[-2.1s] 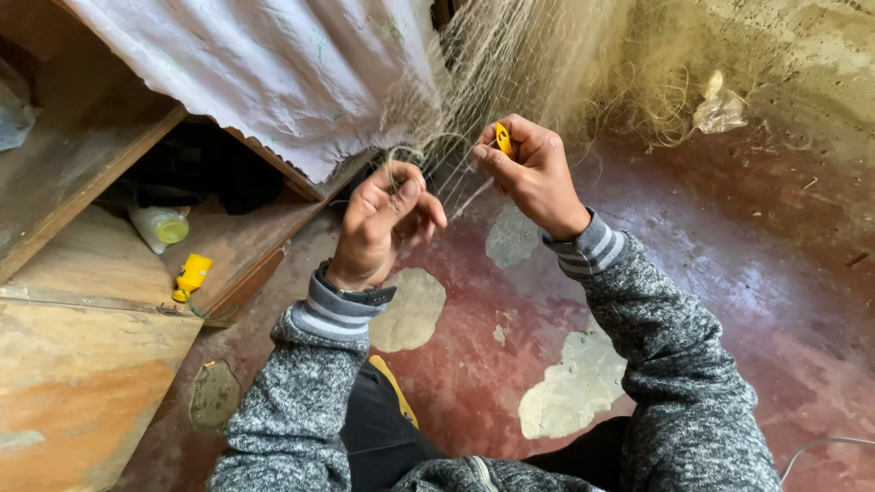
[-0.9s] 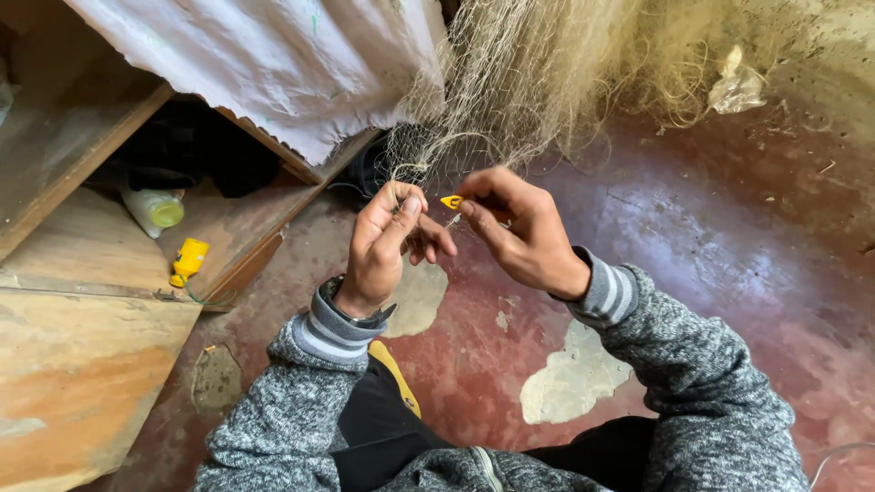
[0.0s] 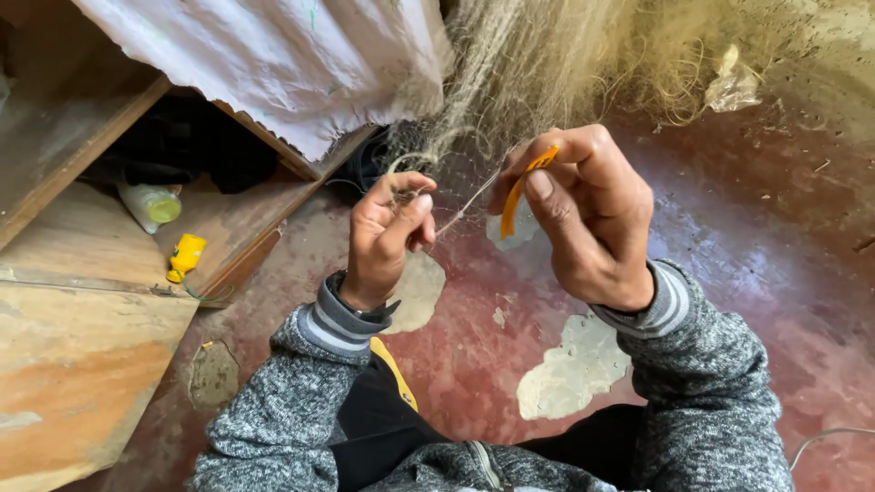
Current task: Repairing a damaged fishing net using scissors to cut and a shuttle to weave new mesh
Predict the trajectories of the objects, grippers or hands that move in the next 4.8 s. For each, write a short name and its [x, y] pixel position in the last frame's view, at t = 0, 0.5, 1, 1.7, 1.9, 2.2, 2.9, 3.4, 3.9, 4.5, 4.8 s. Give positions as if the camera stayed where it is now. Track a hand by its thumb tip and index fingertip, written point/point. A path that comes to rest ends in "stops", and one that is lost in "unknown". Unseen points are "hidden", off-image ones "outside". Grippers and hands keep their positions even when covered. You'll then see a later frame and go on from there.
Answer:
yellow netting shuttle: [520, 187] [532, 197] [515, 231] [365, 254] [386, 205] [458, 103] [457, 75] [393, 171] [382, 177] [386, 174] [448, 164]
pale fishing net: [517, 75] [498, 69] [484, 75] [500, 79] [495, 65] [462, 72] [435, 73] [453, 68] [446, 68] [463, 63] [458, 62]
left hand: [426, 198]/[431, 189] [361, 191]/[372, 201] [368, 207]/[350, 180] [364, 211]/[382, 173] [364, 175]/[367, 173] [348, 173]/[365, 173] [341, 162]/[354, 170] [354, 166]/[365, 174] stops
right hand: [536, 180]/[528, 166] [544, 182]/[536, 173] [520, 212]/[515, 213] [375, 272]/[398, 275] [415, 210]/[374, 214] [487, 95]/[460, 84] [466, 81]/[458, 77] [406, 166]/[403, 165] [390, 174]/[380, 172] [370, 186]/[364, 185] [454, 161]/[454, 161]

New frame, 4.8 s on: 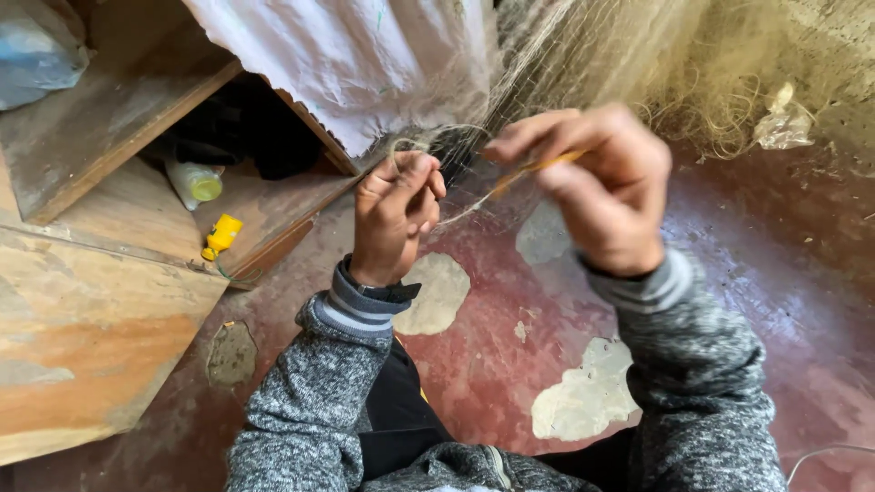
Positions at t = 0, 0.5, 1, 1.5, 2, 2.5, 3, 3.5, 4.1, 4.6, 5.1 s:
yellow netting shuttle: [536, 167] [526, 158] [506, 204] [550, 194] [553, 172] [509, 147] [511, 149] [517, 145] [520, 144] [515, 149] [517, 151]
left hand: [422, 161]/[434, 168] [393, 149]/[406, 163] [380, 147]/[392, 160] [395, 154]/[403, 164] [401, 153]/[410, 158] [432, 166]/[446, 145] [438, 160]/[447, 141] [437, 148]/[443, 147] [436, 148]/[443, 153] [422, 141]/[428, 151] [439, 154]/[449, 160]
right hand: [543, 164]/[543, 164] [497, 167]/[488, 158] [486, 212]/[457, 215] [518, 197]/[490, 202] [521, 184]/[495, 176] [471, 150]/[465, 151] [477, 151]/[477, 159] [488, 144]/[484, 151] [491, 146]/[485, 152] [485, 149]/[482, 157] [490, 148]/[480, 144]

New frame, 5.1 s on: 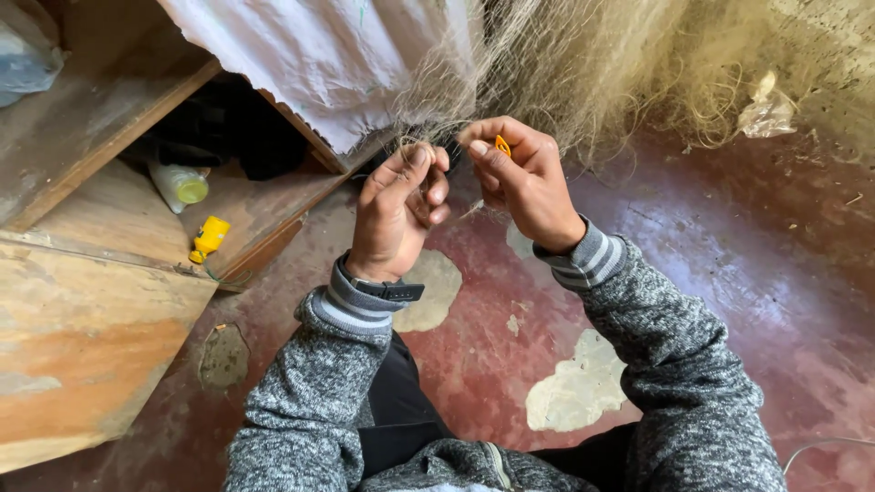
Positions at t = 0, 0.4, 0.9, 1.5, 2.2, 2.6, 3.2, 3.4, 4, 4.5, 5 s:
yellow netting shuttle: [502, 146] [505, 175] [554, 201] [589, 198] [575, 219] [537, 268] [559, 204] [541, 196] [617, 224] [706, 208] [522, 214]
pale fishing net: [526, 68] [537, 82] [555, 103] [601, 101] [563, 94] [558, 92] [554, 89] [558, 87] [565, 95] [598, 99] [566, 98]
left hand: [423, 151]/[434, 156] [437, 163]/[445, 168] [491, 185]/[485, 176] [530, 185]/[517, 173] [494, 188]/[485, 181] [487, 191]/[480, 178] [470, 187]/[469, 178] [469, 191]/[469, 182] [484, 209]/[500, 199] [519, 220]/[520, 219] [473, 205]/[478, 210]
right hand: [474, 144]/[464, 140] [473, 178]/[470, 177] [523, 202]/[519, 206] [564, 193]/[556, 203] [561, 215]/[565, 214] [532, 273]/[494, 278] [526, 200]/[522, 174] [511, 189]/[503, 177] [617, 228]/[572, 243] [710, 209]/[645, 197] [544, 201]/[510, 203]

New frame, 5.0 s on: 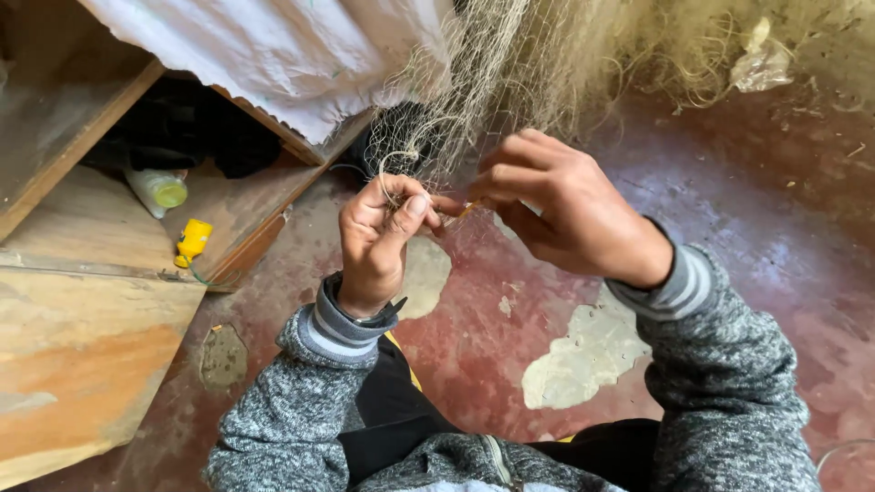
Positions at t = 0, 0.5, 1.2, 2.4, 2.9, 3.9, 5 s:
yellow netting shuttle: [469, 206] [452, 199] [436, 218] [455, 201] [465, 196] [439, 222] [514, 242]
pale fishing net: [509, 75] [484, 74] [493, 72] [497, 79] [495, 79] [496, 74] [497, 87]
left hand: [420, 199]/[429, 203] [398, 191]/[408, 193] [415, 192]/[419, 197] [412, 191]/[420, 192] [411, 191]/[419, 192] [419, 194]/[426, 194] [409, 182]/[417, 206]
right hand: [491, 191]/[455, 196] [450, 198]/[437, 190] [436, 214]/[438, 203] [464, 194]/[444, 194] [469, 202]/[448, 200] [442, 221]/[439, 220] [479, 245]/[467, 235]

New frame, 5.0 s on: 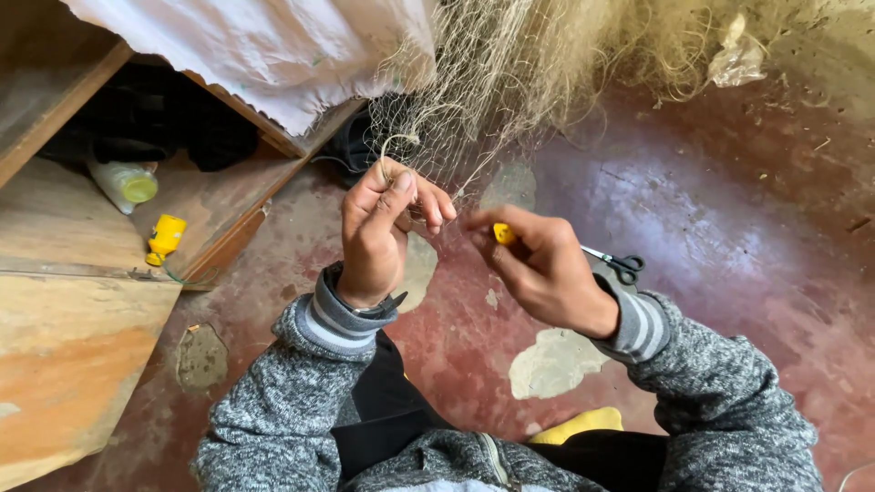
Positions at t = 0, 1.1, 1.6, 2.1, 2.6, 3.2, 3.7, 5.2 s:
yellow netting shuttle: [503, 234] [466, 312] [489, 293] [546, 398] [537, 414] stops
black-handled scissors: [614, 262] [614, 262] [614, 262] [614, 262] [614, 262] [606, 267] [563, 209] [472, 220]
pale fishing net: [495, 75] [515, 86] [525, 79] [487, 69] [463, 49] [458, 47] [437, 67] [448, 65]
left hand: [404, 173]/[412, 198] [473, 189]/[472, 201] [455, 181]/[459, 190] [381, 174]/[389, 186] [388, 145]/[397, 157] [405, 152]/[403, 145] [391, 172]/[387, 167] [363, 166]/[367, 170]
right hand: [476, 237]/[463, 227] [478, 299]/[457, 299] [502, 293]/[484, 268] [540, 391]/[515, 371] [626, 243]/[638, 273] [622, 290]/[625, 262] [559, 241]/[567, 218] [485, 238]/[484, 217]

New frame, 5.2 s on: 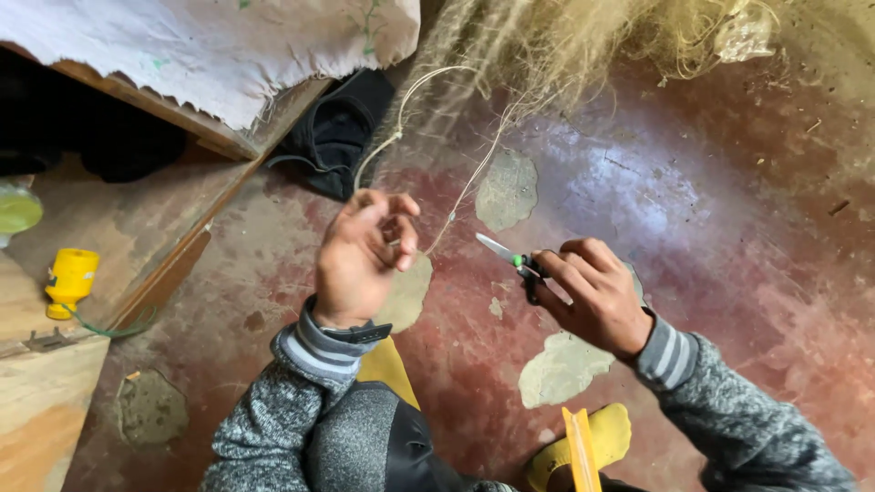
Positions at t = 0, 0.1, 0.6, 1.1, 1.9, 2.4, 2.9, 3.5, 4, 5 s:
black-handled scissors: [517, 261] [521, 264] [534, 299] stops
pale fishing net: [499, 66] [503, 63] [512, 66] [532, 66] [556, 66] [546, 80] [526, 60] [525, 53] [535, 33] [564, 28]
left hand: [379, 207]/[385, 214] [357, 207]/[368, 218] [304, 227]/[334, 215] [295, 190]/[316, 182] [342, 154]/[344, 153] [308, 190]/[314, 186] [303, 214]/[320, 209] [233, 231]/[271, 221] [316, 232]/[335, 223] [263, 215]/[299, 239]
right hand: [531, 280]/[532, 257] [536, 284]/[535, 265] [495, 215]/[473, 208] [611, 208]/[594, 192] [587, 223]/[591, 201] [645, 217]/[642, 196] [606, 216]/[565, 201] [635, 215]/[624, 229] [575, 251]/[561, 240] [698, 222]/[656, 230]

